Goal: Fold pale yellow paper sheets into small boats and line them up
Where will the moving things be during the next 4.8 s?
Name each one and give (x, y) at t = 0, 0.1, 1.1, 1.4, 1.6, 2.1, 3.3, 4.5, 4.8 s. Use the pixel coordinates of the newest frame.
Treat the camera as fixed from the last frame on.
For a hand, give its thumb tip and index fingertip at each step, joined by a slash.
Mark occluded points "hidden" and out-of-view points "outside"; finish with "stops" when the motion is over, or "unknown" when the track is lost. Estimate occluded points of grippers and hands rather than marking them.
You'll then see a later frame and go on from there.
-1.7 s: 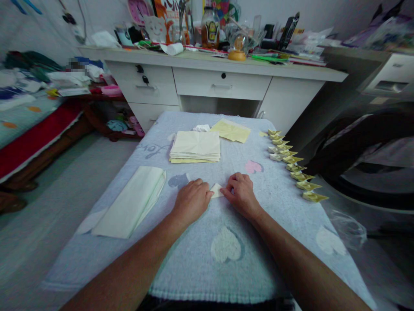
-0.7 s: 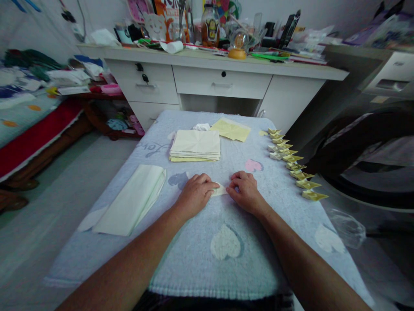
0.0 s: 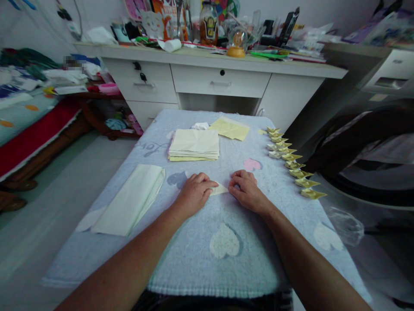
small folded pale yellow paper: (219, 189) (218, 189) (217, 189) (218, 189) (217, 189) (211, 190) (208, 191) (216, 189) (216, 190)
left hand: (210, 190)/(218, 186) (211, 190)/(218, 186) (210, 190)/(218, 186) (210, 190)/(218, 186) (210, 190)/(218, 184) (207, 187)/(205, 190) (201, 190)/(201, 191) (207, 194)/(215, 187) (210, 196)/(216, 187)
right hand: (230, 187)/(229, 189) (229, 188)/(230, 190) (224, 189)/(230, 179) (232, 186)/(235, 179) (226, 186)/(222, 186) (219, 193)/(215, 194) (215, 193)/(214, 193) (229, 189)/(230, 178) (222, 195)/(222, 185)

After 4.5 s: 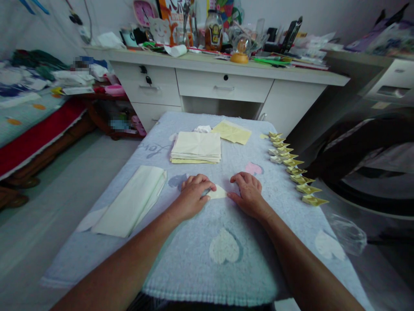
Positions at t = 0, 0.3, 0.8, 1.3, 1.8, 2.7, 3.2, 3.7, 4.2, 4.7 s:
small folded pale yellow paper: (217, 193) (217, 194) (216, 193) (210, 188) (214, 187) (220, 191) (217, 187) (218, 188) (219, 193) (218, 189)
left hand: (207, 197)/(216, 191) (211, 200)/(217, 191) (215, 199)/(218, 190) (211, 191)/(215, 186) (213, 190)/(215, 180) (215, 191)/(216, 176) (211, 187)/(217, 184) (219, 192)/(214, 175) (221, 197)/(220, 183) (218, 191)/(216, 187)
right hand: (230, 193)/(231, 182) (223, 199)/(223, 189) (223, 197)/(221, 189) (219, 192)/(219, 189) (218, 196)/(218, 191) (226, 188)/(224, 187) (223, 190)/(225, 189) (221, 188)/(222, 187) (221, 187)/(223, 194) (224, 188)/(228, 187)

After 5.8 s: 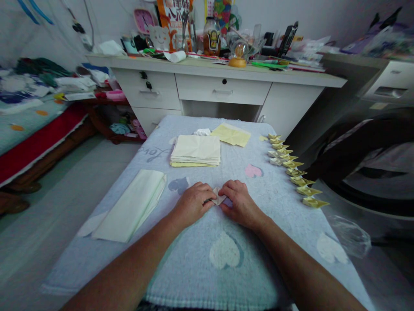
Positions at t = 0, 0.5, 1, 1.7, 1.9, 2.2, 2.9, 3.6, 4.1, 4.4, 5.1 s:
left hand: (213, 202)/(217, 203) (211, 199)/(213, 200) (213, 197)/(213, 200) (217, 197)/(214, 200) (213, 195)/(211, 198) (212, 194)/(210, 197) (211, 193)/(208, 196) (212, 192)/(220, 191) stops
right hand: (223, 205)/(218, 198) (222, 198)/(221, 201) (221, 199)/(220, 199) (220, 197)/(222, 197) (222, 195)/(223, 197) (221, 194)/(224, 196) (221, 192)/(225, 195) (222, 192)/(225, 193) (228, 187)/(225, 189) (224, 192)/(224, 188) (217, 194)/(223, 188)

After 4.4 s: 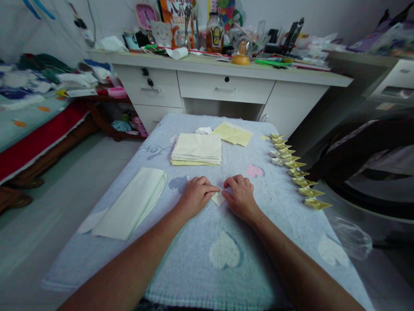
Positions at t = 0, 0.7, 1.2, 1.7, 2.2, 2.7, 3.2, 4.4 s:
left hand: (214, 193)/(221, 190) (214, 193)/(220, 191) (208, 191)/(203, 184) (216, 193)/(212, 187) (215, 193)/(216, 188) (215, 193)/(218, 185) (213, 191)/(214, 187) (213, 190)/(213, 191)
right hand: (224, 191)/(225, 187) (218, 193)/(224, 187) (218, 194)/(222, 186) (220, 192)/(223, 186) (226, 193)/(227, 192) (223, 191)/(224, 196) stops

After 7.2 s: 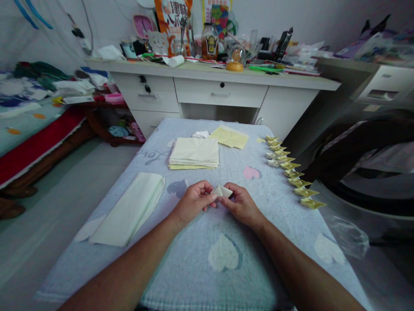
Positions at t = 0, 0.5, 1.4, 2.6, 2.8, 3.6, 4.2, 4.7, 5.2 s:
small folded pale yellow paper: (222, 193) (217, 195) (215, 197) (214, 198) (214, 197) (215, 196) (218, 197) stops
left hand: (218, 196)/(213, 195) (214, 196)/(214, 196) (210, 198)/(210, 202) (211, 198)/(216, 195) (212, 199)/(216, 195) (209, 198)/(212, 191) (215, 200)/(213, 202) (215, 197)/(211, 202) (215, 198)/(214, 201)
right hand: (218, 198)/(222, 200) (226, 198)/(220, 194) (221, 199)/(221, 200) (216, 197)/(223, 197) (214, 198)/(223, 193) (218, 200)/(221, 195) stops

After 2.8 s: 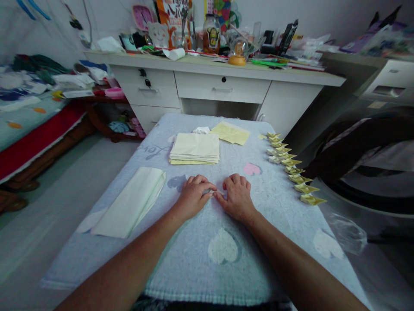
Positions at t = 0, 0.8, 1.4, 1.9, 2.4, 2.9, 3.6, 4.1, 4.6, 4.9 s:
small folded pale yellow paper: (214, 193) (215, 191) (218, 192) (218, 189) (220, 190) (220, 189) (219, 189) (221, 189) stops
right hand: (214, 193)/(224, 189) (218, 196)/(222, 190) (217, 195)/(217, 192) (217, 192)/(223, 199) (217, 194)/(223, 200) (218, 194)/(224, 198) (223, 192)/(229, 198) (221, 193)/(225, 198) (221, 194)/(222, 197) (223, 193)/(224, 191)

